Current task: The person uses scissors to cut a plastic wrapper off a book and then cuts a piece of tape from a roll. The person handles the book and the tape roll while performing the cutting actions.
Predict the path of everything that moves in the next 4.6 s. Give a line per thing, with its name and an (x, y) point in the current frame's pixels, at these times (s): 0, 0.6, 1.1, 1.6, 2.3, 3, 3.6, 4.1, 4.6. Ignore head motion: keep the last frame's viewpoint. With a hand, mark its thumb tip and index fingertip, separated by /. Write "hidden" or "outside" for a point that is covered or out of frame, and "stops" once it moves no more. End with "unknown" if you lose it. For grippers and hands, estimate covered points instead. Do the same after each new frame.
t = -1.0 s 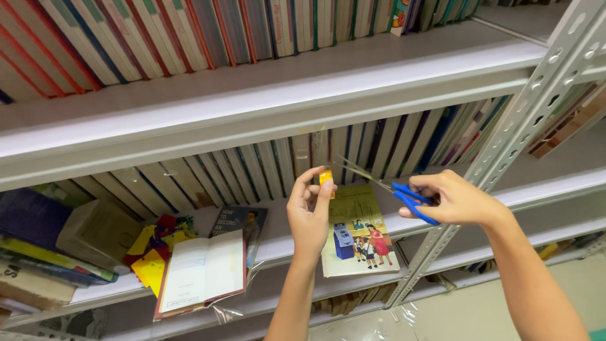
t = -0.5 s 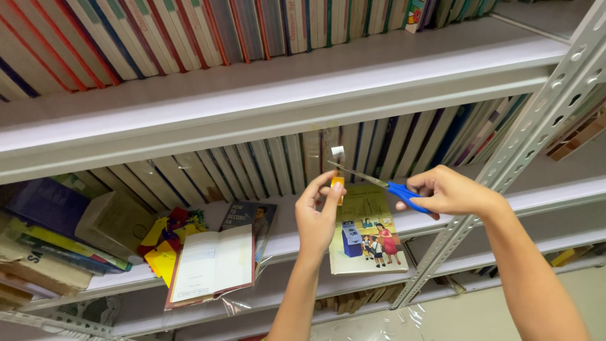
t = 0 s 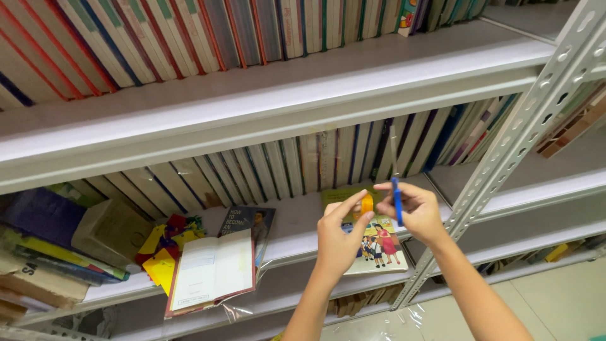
blue-handled scissors: (395, 180) (389, 187) (348, 155) (340, 155) (397, 221) (400, 181) stops
small yellow tape roll: (366, 205) (366, 207) (361, 183) (355, 178) (342, 171) (346, 177) (345, 196) (377, 203) (376, 199)
left hand: (371, 217)/(364, 191) (369, 225)/(354, 193) (363, 188)/(346, 180) (356, 184)/(342, 180) (347, 179)/(334, 160) (344, 179)/(344, 163) (345, 197)/(345, 185) (382, 210)/(380, 192) (380, 217)/(369, 190)
right hand: (381, 208)/(381, 187) (374, 195)/(374, 191) (362, 152)/(354, 134) (357, 141)/(352, 127) (420, 247)/(421, 246) (422, 201)/(432, 203) (413, 208)/(423, 210) (387, 200)/(387, 190) (385, 187)/(387, 177)

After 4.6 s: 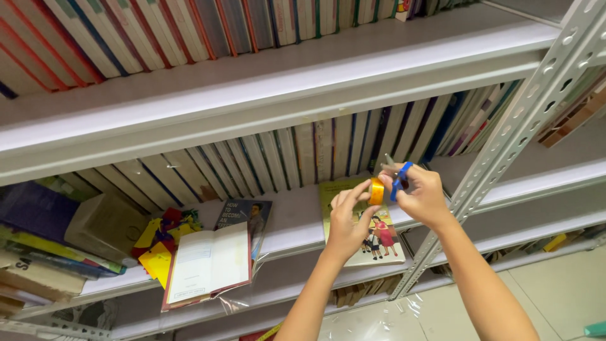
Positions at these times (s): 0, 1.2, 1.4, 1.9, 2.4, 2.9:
blue-handled scissors: (398, 174) (383, 116) (386, 106) (429, 172) (404, 174) (402, 182)
small yellow tape roll: (375, 191) (366, 167) (363, 168) (358, 163) (357, 165) (357, 182)
left hand: (378, 209)/(367, 182) (375, 174)/(357, 167) (372, 171)/(348, 161) (363, 167)/(354, 151) (360, 168)/(354, 154) (355, 176)/(354, 170)
right hand: (384, 178)/(386, 168) (380, 112)/(384, 111) (375, 110)/(395, 110) (429, 200)/(465, 213) (412, 199)/(442, 206) (409, 203)/(434, 213)

